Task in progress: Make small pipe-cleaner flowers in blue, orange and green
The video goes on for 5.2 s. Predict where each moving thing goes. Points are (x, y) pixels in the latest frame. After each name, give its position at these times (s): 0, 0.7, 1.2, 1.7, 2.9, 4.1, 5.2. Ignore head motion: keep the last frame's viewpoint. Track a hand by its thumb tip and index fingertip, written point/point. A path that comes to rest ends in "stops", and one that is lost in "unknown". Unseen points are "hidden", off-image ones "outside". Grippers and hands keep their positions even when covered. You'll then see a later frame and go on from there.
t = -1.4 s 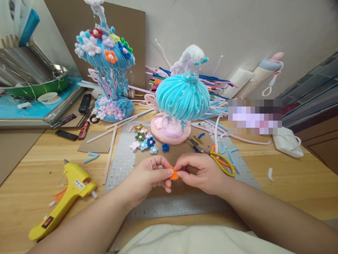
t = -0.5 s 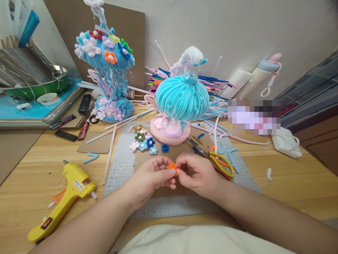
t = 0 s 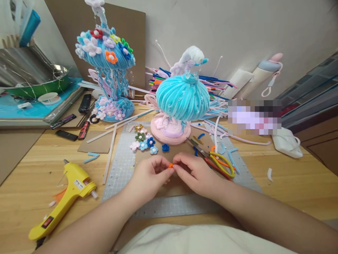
orange pipe-cleaner flower: (171, 166) (173, 168) (173, 174) (175, 180) (173, 163) (174, 164) (180, 158)
left hand: (177, 169)/(173, 170) (178, 168)/(172, 170) (178, 173)/(175, 176) (179, 178)/(177, 180) (175, 163)/(171, 165) (173, 170)/(171, 174) (184, 158)/(176, 159)
right hand: (175, 167)/(176, 172) (176, 169)/(174, 170) (179, 176)/(177, 175) (180, 179)/(178, 180) (175, 162)/(175, 164) (173, 169)/(175, 170) (180, 159)/(180, 163)

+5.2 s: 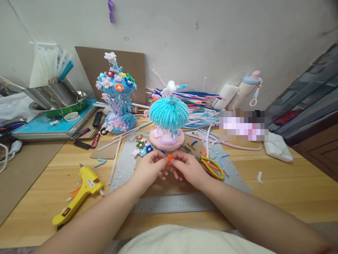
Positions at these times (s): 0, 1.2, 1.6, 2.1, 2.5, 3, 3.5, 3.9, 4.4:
left hand: (172, 159)/(167, 161) (166, 169)/(166, 172) (165, 168)/(164, 172) (168, 164)/(166, 166) (167, 166)/(166, 168) (166, 167)/(164, 170) (168, 166)/(167, 166) stops
right hand: (169, 160)/(170, 164) (169, 167)/(171, 172) (169, 168)/(171, 174) (168, 165)/(171, 168) (168, 166)/(169, 169) (168, 167)/(170, 171) (169, 167)/(172, 171) (168, 162)/(172, 166) (168, 166)/(169, 170)

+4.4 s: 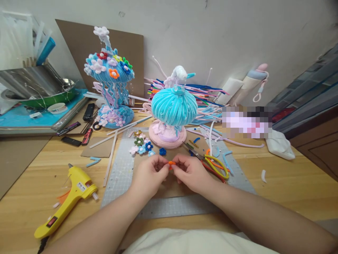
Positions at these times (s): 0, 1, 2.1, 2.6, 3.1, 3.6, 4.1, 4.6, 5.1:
left hand: (171, 166)/(169, 167) (172, 161)/(166, 162) (169, 160)/(167, 167) (171, 161)/(168, 165) (167, 169)/(170, 171) (169, 167)/(172, 171) (167, 170)/(168, 175) (167, 170)/(168, 174) (168, 172)/(167, 177)
right hand: (171, 166)/(172, 170) (171, 161)/(171, 164) (172, 163)/(173, 168) (170, 165)/(172, 169) (172, 170)/(174, 175) (171, 167)/(173, 172) (172, 170)/(173, 175) (173, 169)/(175, 176) (174, 171)/(179, 178)

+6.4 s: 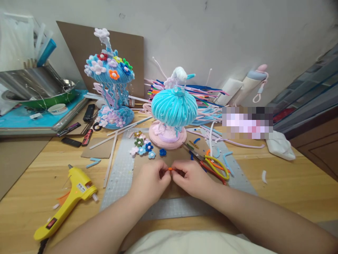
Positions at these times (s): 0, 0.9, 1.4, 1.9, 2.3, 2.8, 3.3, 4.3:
orange pipe-cleaner flower: (171, 169) (171, 165) (169, 156) (170, 155) (170, 154) (170, 154) (169, 161) (169, 167)
left hand: (168, 172)/(168, 177) (172, 164)/(167, 169) (154, 151)/(153, 152) (152, 151)/(151, 151) (158, 157)/(159, 153) (162, 161)/(164, 158) (166, 160)/(166, 164) (167, 170)/(166, 178)
right hand: (173, 171)/(177, 179) (174, 161)/(174, 166) (173, 154)/(175, 158) (178, 162)/(169, 159) (179, 154)/(170, 149) (173, 155)/(172, 154) (169, 162)/(170, 167) (173, 169)/(178, 176)

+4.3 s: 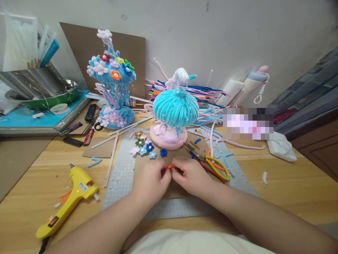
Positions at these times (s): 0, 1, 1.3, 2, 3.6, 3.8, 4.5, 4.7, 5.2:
orange pipe-cleaner flower: (170, 167) (171, 154) stops
green pipe cleaner: hidden hidden hidden hidden (196, 167) (195, 168) (202, 182) (202, 182) (214, 207)
translucent glue stick: (112, 159) (112, 159) (112, 159) (112, 159) (112, 159) (112, 159) (115, 143) (114, 144) (173, 179)
left hand: (168, 170)/(167, 178) (158, 155)/(160, 155) (158, 158)/(160, 156) (164, 160)/(166, 159) (158, 151)/(180, 161) (174, 170)/(186, 178) (118, 150)/(113, 154) (114, 153)/(112, 157) (167, 185)/(165, 186)
right hand: (174, 169)/(179, 176) (177, 156)/(178, 160) (181, 154)/(178, 157) (204, 129)/(206, 135) (237, 139)/(227, 131) (224, 157)/(219, 153) (182, 187)/(177, 184) (181, 191)/(176, 188) (196, 206)/(187, 208)

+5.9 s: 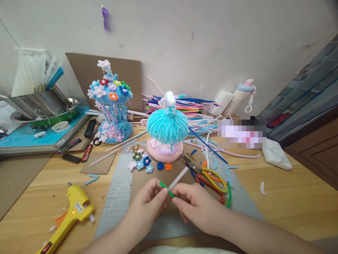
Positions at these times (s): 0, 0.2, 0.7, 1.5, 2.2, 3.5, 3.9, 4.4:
green pipe cleaner: (201, 206) (200, 208) (200, 212) (166, 193) (170, 196) (168, 194) (170, 208) (168, 193)
translucent glue stick: (173, 185) (172, 184) (173, 188) (167, 191) (166, 200) stops
left hand: (171, 187)/(165, 196) (172, 189)/(167, 196) (171, 188)/(165, 197) (165, 188)/(158, 193) (168, 194)/(161, 200) (166, 192)/(156, 197) (170, 209)/(163, 213) (165, 190)/(155, 195)
right hand: (173, 199)/(171, 208) (174, 201)/(170, 208) (173, 200)/(169, 206) (173, 204)/(173, 209) (176, 201)/(177, 206) (178, 203)/(168, 203) (176, 203)/(177, 206) (179, 201)/(169, 199)

